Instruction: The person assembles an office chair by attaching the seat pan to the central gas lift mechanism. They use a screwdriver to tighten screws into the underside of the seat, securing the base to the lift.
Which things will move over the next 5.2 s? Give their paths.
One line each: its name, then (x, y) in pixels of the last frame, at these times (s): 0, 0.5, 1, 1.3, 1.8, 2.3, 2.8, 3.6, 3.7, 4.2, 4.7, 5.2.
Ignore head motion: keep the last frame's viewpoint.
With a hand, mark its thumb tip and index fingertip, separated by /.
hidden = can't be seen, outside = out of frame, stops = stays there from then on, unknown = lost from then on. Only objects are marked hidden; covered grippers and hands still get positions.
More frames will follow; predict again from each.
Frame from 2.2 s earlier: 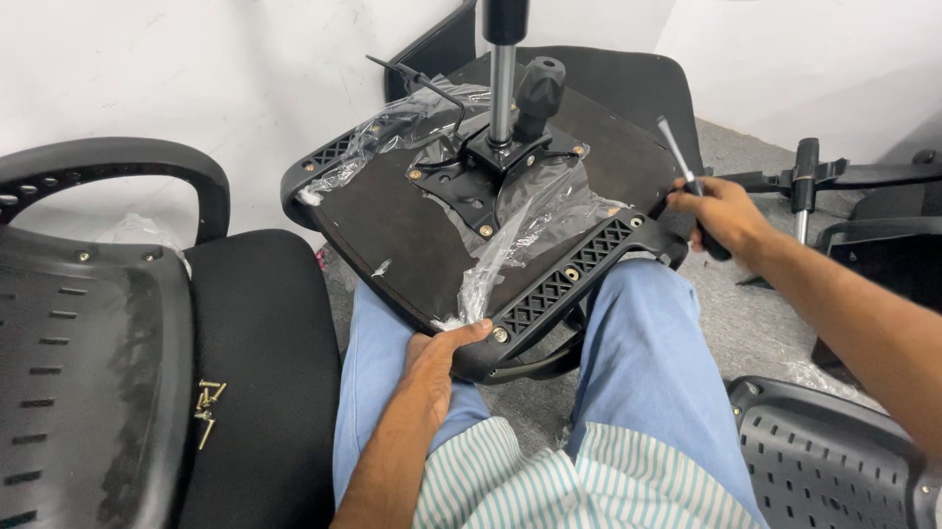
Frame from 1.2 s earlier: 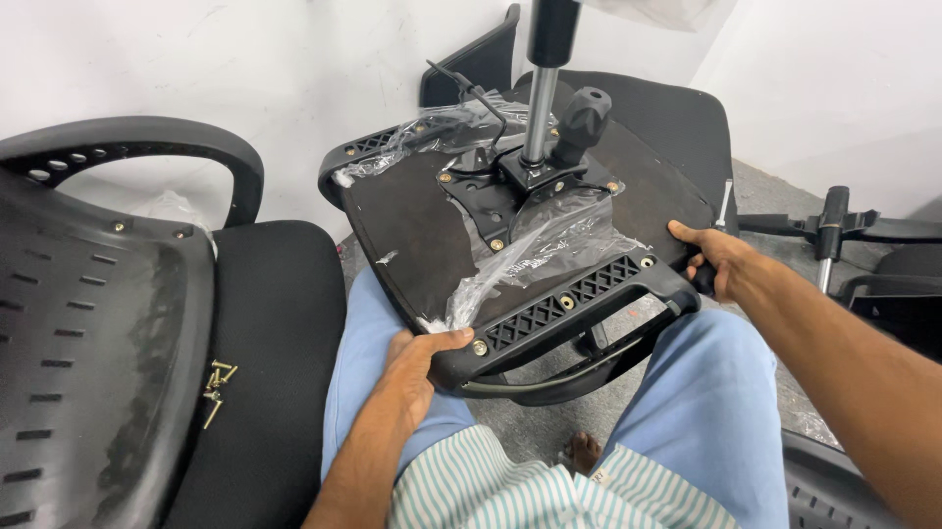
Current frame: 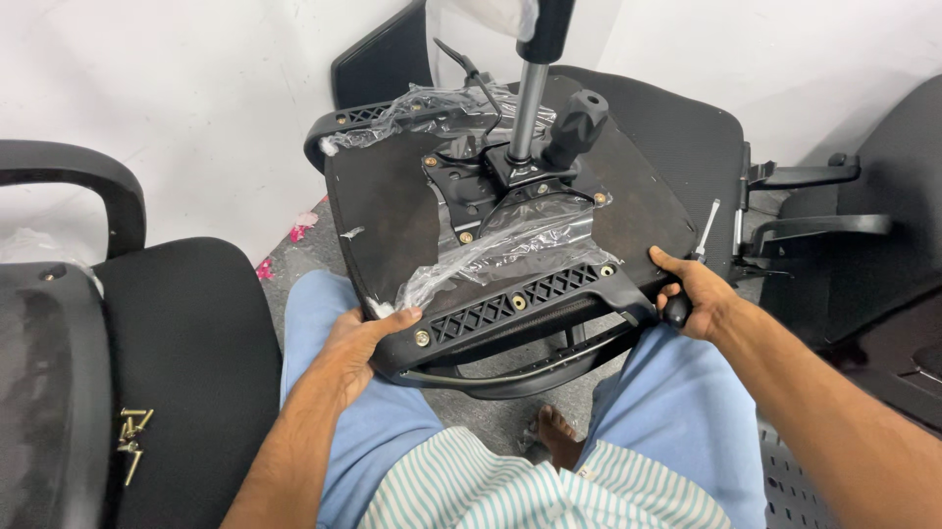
black office chair seat with gas lift: (503, 215) (479, 217) (466, 220) (461, 228) (454, 231) (450, 230) stops
black-handled screwdriver: (689, 270) (665, 260) (652, 247) (656, 230) (653, 217) (620, 252) (618, 257) (619, 256) (618, 255) (619, 251) (621, 249) (612, 253)
left hand: (413, 313)/(407, 309) (397, 329)/(384, 327) (399, 338)/(381, 335) (429, 359)/(406, 368) (445, 357)/(430, 363) (439, 348)/(435, 355) (434, 349)/(431, 359) (433, 348)/(418, 354) (438, 353)/(429, 365) (455, 361)/(430, 377) (482, 326)/(449, 299) (526, 353)/(508, 298)
right hand: (654, 250)/(665, 269) (629, 240)/(643, 256) (617, 232)/(628, 252) (623, 216)/(633, 238) (614, 205)/(630, 228) (602, 292)/(618, 244) (598, 293)/(620, 260) (599, 289)/(620, 255) (599, 288)/(620, 255) (594, 291)/(625, 252) (581, 295)/(624, 260) (583, 300)/(624, 260)

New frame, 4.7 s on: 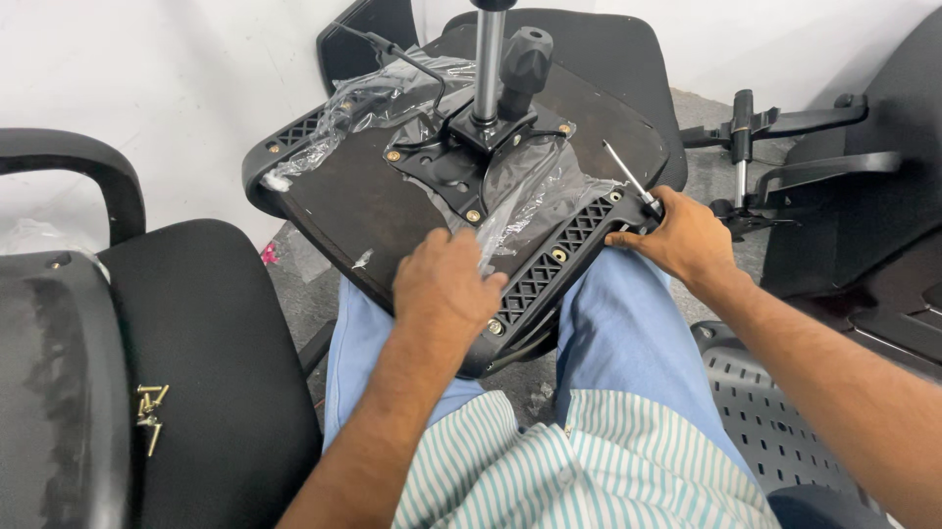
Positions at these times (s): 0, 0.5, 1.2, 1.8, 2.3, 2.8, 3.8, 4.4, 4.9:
black-handled screwdriver: (645, 194) (636, 199) (582, 220) (573, 210) (573, 201) (575, 204) (590, 208) (582, 244) (569, 236)
brass screw: hidden hidden hidden hidden hidden hidden hidden (269, 359) (468, 226)
left hand: (506, 276)/(471, 251) (551, 302)/(530, 248) (546, 316)/(529, 259) (244, 353)/(237, 338) (146, 424)/(149, 416) (153, 439)/(153, 424) (175, 454)/(176, 464) (273, 370)/(264, 377) (475, 234)/(468, 229)
right hand: (605, 244)/(648, 206) (606, 249)/(649, 206) (566, 254)/(585, 218) (558, 230)/(582, 230) (564, 228)/(576, 230) (567, 232)/(577, 232) (584, 235)/(582, 228) (599, 300)/(562, 224) (586, 285)/(566, 225)

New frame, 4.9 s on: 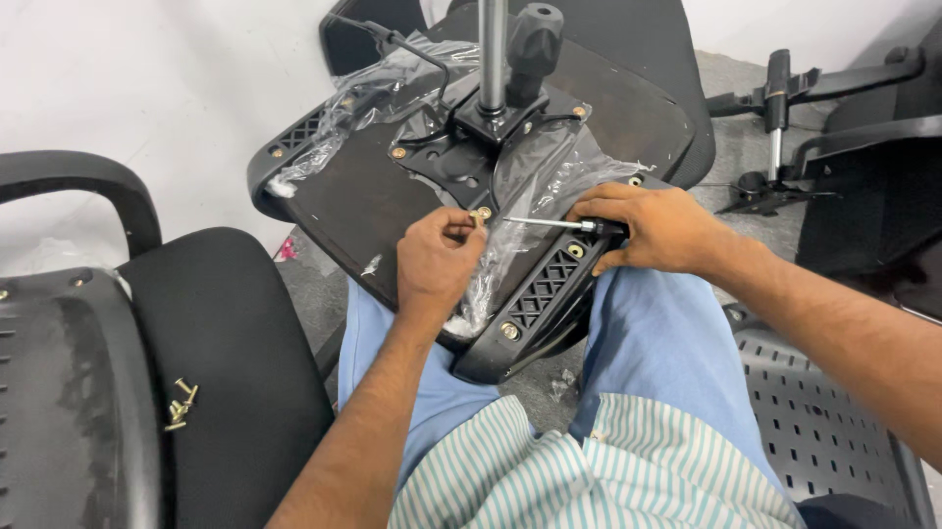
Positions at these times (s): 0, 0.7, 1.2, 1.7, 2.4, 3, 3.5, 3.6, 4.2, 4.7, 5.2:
black-handled screwdriver: (580, 225) (582, 221) (588, 219) (634, 204) (616, 193) (600, 208) (601, 207) (598, 208) (597, 224) (587, 231) (588, 219)
brass screw: (474, 219) (481, 192) (576, 240) (570, 240) (583, 241) (581, 244) stops
left hand: (482, 228)/(474, 222) (489, 206)/(481, 192) (568, 253)/(573, 227) (561, 256)/(568, 233) (581, 284)/(555, 232) stops
right hand: (599, 275)/(577, 213) (597, 271)/(578, 212) (601, 274)/(578, 212) (601, 264)/(640, 196) (594, 231)/(599, 226) (587, 241)/(592, 232) (584, 238)/(590, 230) (583, 240)/(589, 231) (580, 250)/(586, 239) (586, 251)/(586, 236) (580, 255)/(584, 227)

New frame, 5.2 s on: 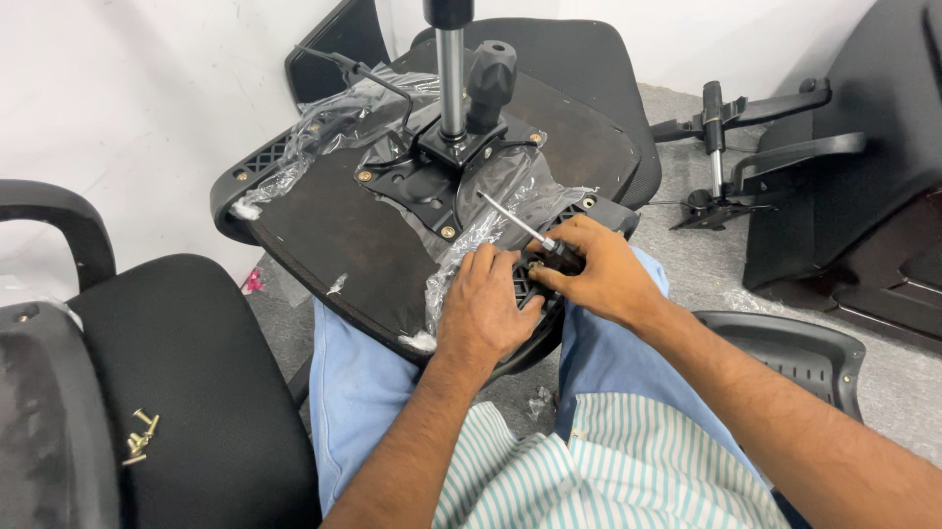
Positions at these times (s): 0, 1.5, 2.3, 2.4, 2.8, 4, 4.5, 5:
black-handled screwdriver: (542, 241) (548, 236) (566, 208) (571, 211) (592, 217) (602, 205) (599, 209) (582, 198)
right hand: (535, 275)/(538, 249) (543, 270)/(537, 260) (565, 237)/(550, 202) (580, 243)/(564, 196) (609, 230)/(620, 196) (606, 195)/(642, 123) (607, 203)/(629, 133) (590, 190)/(603, 116)

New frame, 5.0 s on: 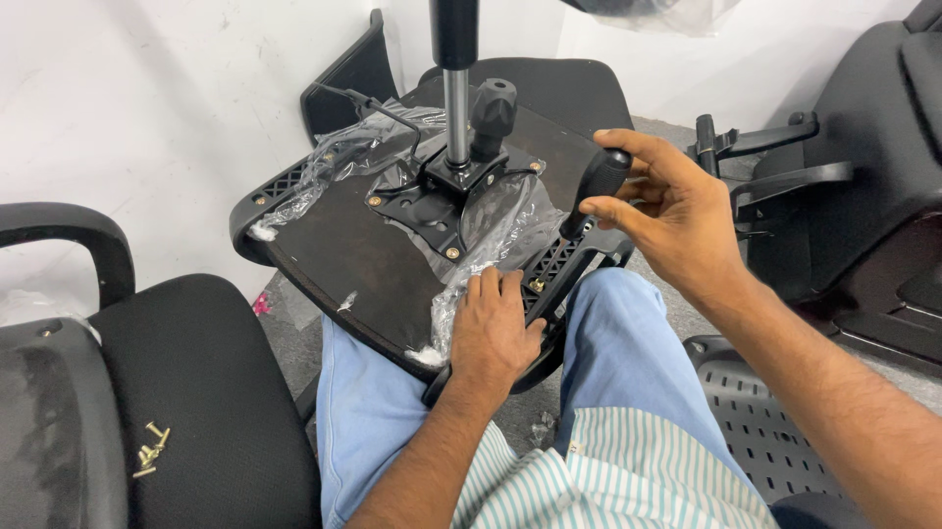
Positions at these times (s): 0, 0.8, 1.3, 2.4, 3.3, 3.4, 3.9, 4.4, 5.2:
black-handled screwdriver: (580, 216) (576, 215) (573, 220) (556, 221) (568, 220) (565, 219) (567, 222) (563, 226) (555, 229)
right hand: (587, 209)/(597, 141) (575, 195)/(597, 139) (568, 203)/(603, 147) (560, 216)/(578, 157) (548, 204)/(601, 148) (575, 207)/(599, 149) (558, 214)/(604, 153) (555, 224)/(595, 161) (566, 231)/(580, 176)

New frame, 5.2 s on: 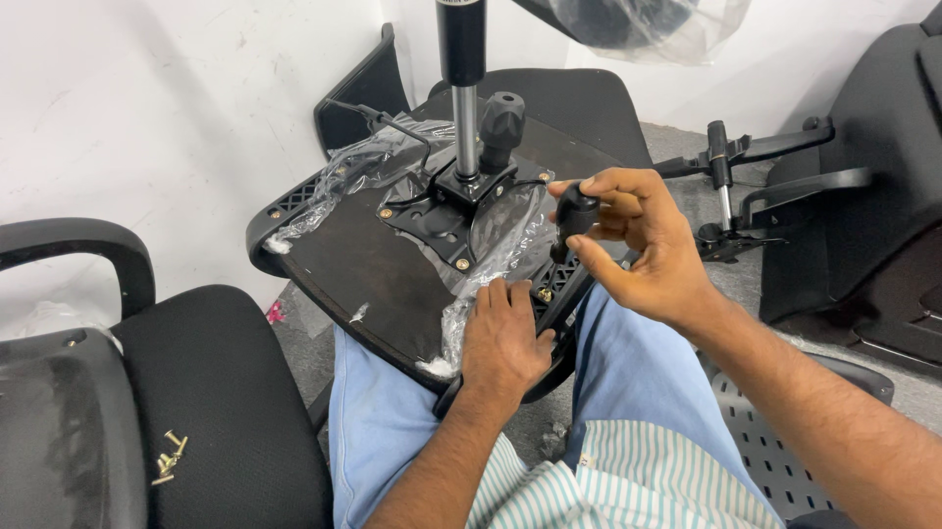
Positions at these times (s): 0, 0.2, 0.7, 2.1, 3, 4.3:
black-handled screwdriver: (564, 242) (561, 240) (567, 238) (577, 233) (584, 232) (575, 236)
right hand: (574, 245)/(589, 191) (566, 243)/(572, 183) (580, 240)/(593, 181) (586, 230)/(611, 167) (579, 212)/(640, 165) (592, 235)/(616, 176)

